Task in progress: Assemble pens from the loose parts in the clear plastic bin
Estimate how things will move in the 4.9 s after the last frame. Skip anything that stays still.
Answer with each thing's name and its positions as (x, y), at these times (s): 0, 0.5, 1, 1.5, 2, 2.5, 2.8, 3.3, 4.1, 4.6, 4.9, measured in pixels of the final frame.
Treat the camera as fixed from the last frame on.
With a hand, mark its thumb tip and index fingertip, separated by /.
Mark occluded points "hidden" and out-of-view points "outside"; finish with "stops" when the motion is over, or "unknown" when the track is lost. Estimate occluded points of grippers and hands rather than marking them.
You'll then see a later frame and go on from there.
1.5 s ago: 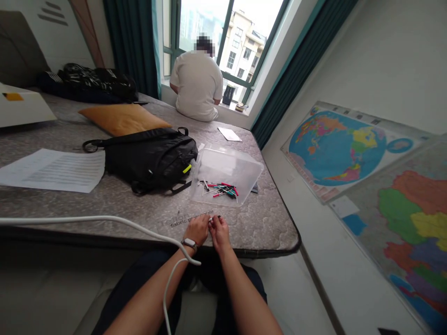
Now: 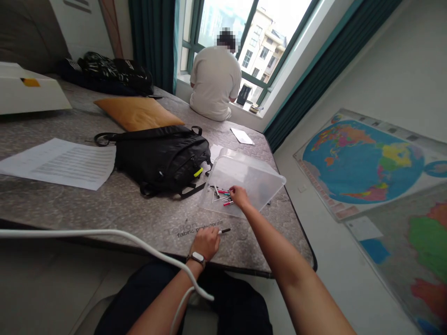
right hand: (231, 192)/(229, 192) (223, 194)/(222, 192) (224, 190)/(224, 190) (226, 178)/(227, 180) (237, 209)/(236, 209) (235, 230)/(233, 229) (236, 230)/(234, 229) (239, 229)/(236, 228) (235, 231)/(233, 229) (234, 232)/(231, 234) (237, 231)/(233, 235)

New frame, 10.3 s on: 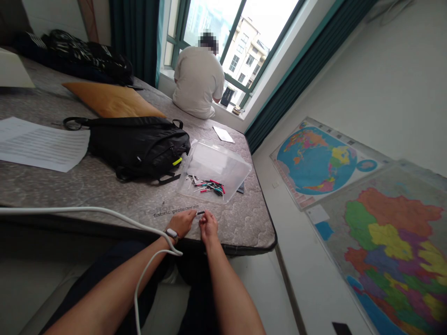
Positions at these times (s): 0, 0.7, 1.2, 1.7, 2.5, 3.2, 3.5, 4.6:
right hand: (206, 210)/(208, 214) (206, 212)/(207, 214) (207, 210)/(208, 216) (206, 210)/(207, 215) (210, 205)/(207, 212) (217, 189)/(216, 189) (168, 199)/(173, 194) (172, 191)/(171, 193)

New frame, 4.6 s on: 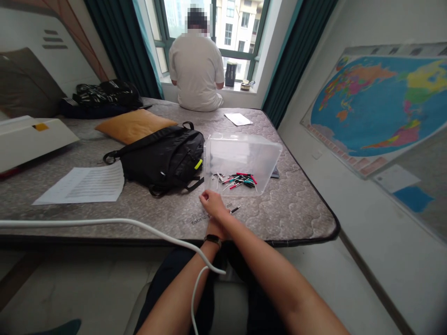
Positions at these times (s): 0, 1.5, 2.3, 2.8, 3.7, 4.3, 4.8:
white pen with black grip: (233, 211) (233, 211) (213, 196) (208, 205) (211, 205) stops
left hand: (230, 217)/(229, 217) (229, 216)/(232, 216) (213, 199)/(218, 202) (206, 201)/(213, 202) (209, 200)/(212, 201) (209, 200)/(214, 200) (211, 199)/(216, 202)
right hand: (201, 197)/(201, 198) (214, 180)/(212, 180) (224, 217)/(224, 216) (219, 216)/(219, 216) (221, 212)/(224, 213) stops

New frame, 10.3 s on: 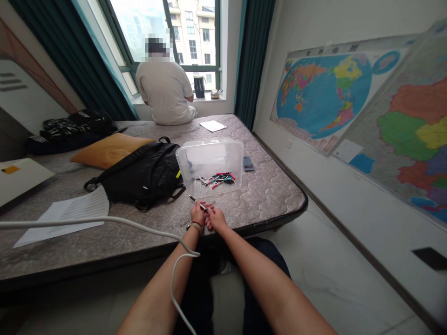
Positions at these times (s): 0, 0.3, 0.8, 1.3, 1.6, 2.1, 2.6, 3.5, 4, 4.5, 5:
white pen with black grip: (200, 204) (199, 205) (204, 202) (195, 207) (177, 214) (175, 214) (181, 209) stops
teal pen with black grip: hidden hidden hidden hidden hidden hidden hidden (211, 181) (209, 180) (203, 209) (213, 208)
left hand: (198, 202)/(204, 203) (199, 200)/(204, 203) (208, 202)/(212, 205) (193, 211)/(195, 209) (173, 215)/(181, 214) (171, 218)/(178, 214) (198, 211)/(204, 211) (214, 182)/(210, 182) (210, 182)/(207, 181) (199, 214)/(198, 214) (210, 213)/(207, 214)
right hand: (208, 208)/(207, 216) (220, 206)/(221, 208) (234, 204)/(235, 200) stops

